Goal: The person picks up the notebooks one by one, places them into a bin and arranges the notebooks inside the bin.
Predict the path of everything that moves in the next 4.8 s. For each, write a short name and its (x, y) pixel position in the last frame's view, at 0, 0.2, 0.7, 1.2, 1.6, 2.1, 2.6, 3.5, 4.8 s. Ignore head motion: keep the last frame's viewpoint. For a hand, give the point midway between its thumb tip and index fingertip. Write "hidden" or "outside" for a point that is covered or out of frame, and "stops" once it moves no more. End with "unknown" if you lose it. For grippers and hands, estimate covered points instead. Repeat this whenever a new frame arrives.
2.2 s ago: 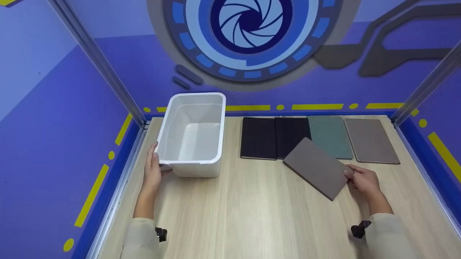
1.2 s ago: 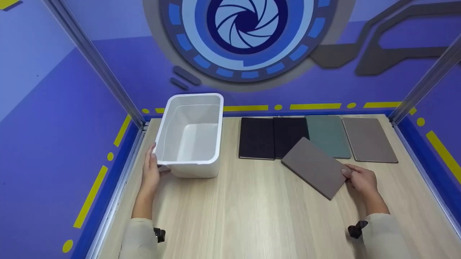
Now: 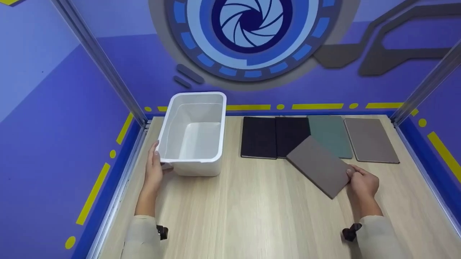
grey-brown notebook: (321, 166) (321, 166) (322, 164) (321, 159) (319, 159) (319, 160) (320, 160) (319, 160) (319, 154)
right hand: (354, 171) (354, 171) (357, 172) (351, 174) (347, 175) (345, 176) (345, 176) (345, 177) (341, 164)

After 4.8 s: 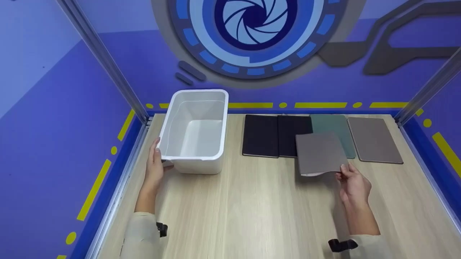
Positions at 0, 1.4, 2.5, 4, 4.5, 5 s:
grey-brown notebook: (321, 153) (285, 132) (244, 113) (204, 121) (196, 127) (203, 141)
right hand: (343, 164) (312, 138) (271, 117) (222, 121) (213, 126) (210, 134)

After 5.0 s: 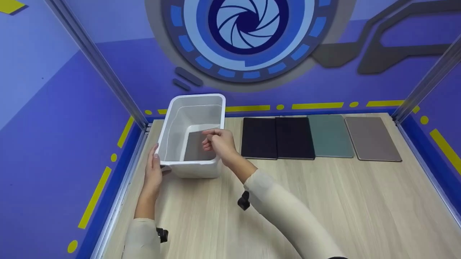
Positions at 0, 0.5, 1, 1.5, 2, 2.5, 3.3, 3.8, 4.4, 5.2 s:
right hand: (208, 138) (222, 134) (246, 126) (275, 124) (311, 130) (348, 143) (395, 159) (396, 159) (390, 159) (391, 161)

